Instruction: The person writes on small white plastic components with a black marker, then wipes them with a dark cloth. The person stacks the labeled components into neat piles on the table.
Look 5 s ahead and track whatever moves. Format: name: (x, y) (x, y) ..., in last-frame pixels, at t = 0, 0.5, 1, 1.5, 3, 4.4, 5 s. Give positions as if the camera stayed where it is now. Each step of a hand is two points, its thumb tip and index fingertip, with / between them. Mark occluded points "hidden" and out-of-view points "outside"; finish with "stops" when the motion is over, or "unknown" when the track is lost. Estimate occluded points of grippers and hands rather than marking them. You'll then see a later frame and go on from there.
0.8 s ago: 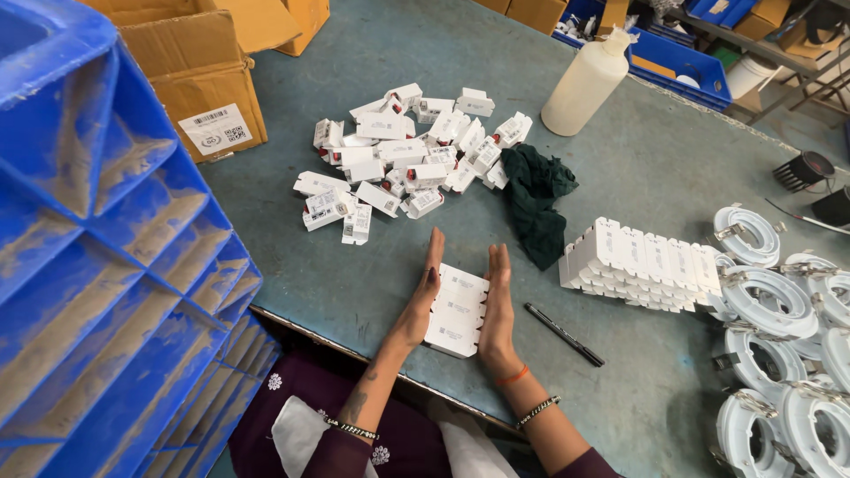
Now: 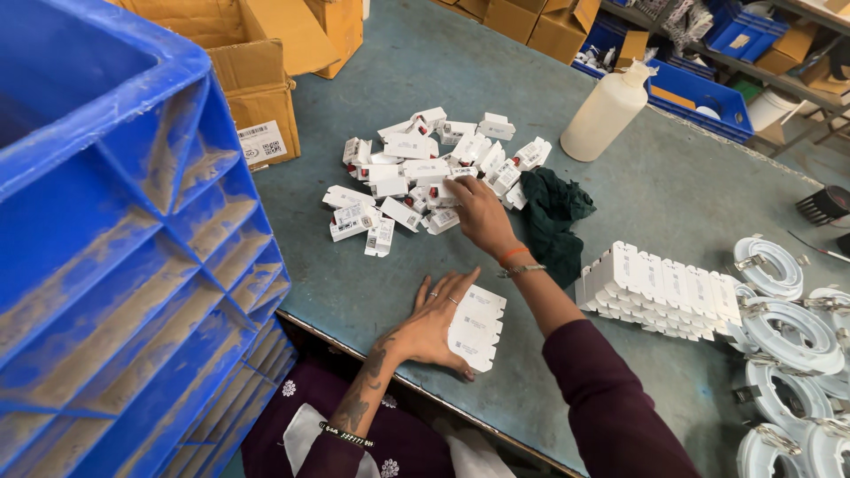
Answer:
dark green cloth: (554, 220) (554, 220) (554, 220) (554, 220) (554, 220) (553, 215) (503, 277)
row of white plastic components: (477, 328) (475, 327) (471, 325) (472, 328) (473, 335) (473, 335) (464, 346)
small white plastic component: (458, 178) (495, 264) (509, 254) (482, 277) (498, 289) (498, 289) hidden
small white plastic component: (401, 214) (401, 214) (401, 214) (401, 214) (495, 259) (510, 281) hidden
left hand: (474, 381)/(479, 262) (474, 385)/(477, 263) (466, 367)/(436, 256) (466, 382)/(452, 272) (413, 324)/(400, 304) (432, 382)/(421, 369) (473, 301)/(461, 267)
right hand: (448, 202)/(438, 168) (499, 277)/(500, 256) (509, 262)/(512, 239) (497, 287)/(488, 269) (496, 253)/(490, 239) (560, 188)/(561, 169) (496, 287)/(498, 261)

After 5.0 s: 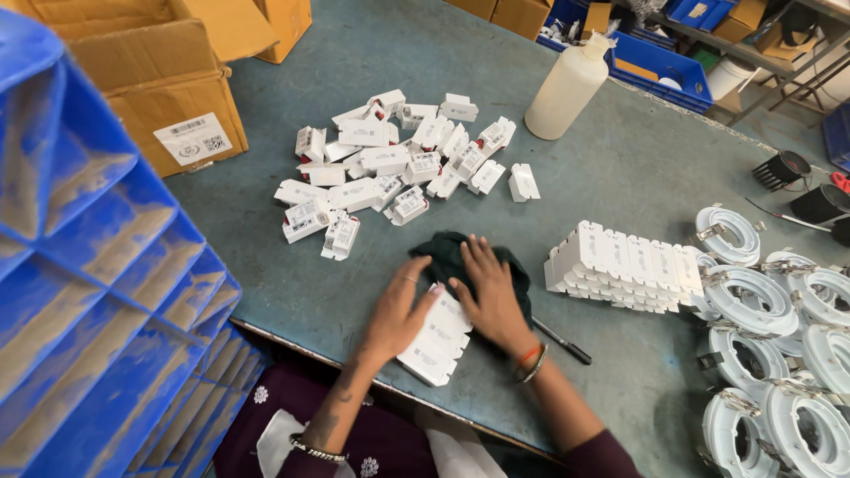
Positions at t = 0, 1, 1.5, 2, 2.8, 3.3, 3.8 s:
dark green cloth: (467, 266) (487, 279) (477, 283) (474, 272) (452, 309) (464, 293) (457, 323)
row of white plastic components: (436, 337) (447, 341) (442, 340) (446, 340) (439, 372) (438, 343) (434, 358)
left hand: (441, 290)/(428, 256) (465, 319)/(436, 260) (436, 297)/(427, 251) (434, 301)/(423, 253) (459, 387)/(392, 322) (451, 378)/(393, 319) (447, 381)/(392, 323)
right hand: (465, 274)/(466, 247) (469, 271)/(478, 252) (474, 264)/(487, 259) (466, 268)/(456, 238) (422, 354)/(420, 293) (483, 300)/(464, 258) (432, 365)/(426, 316)

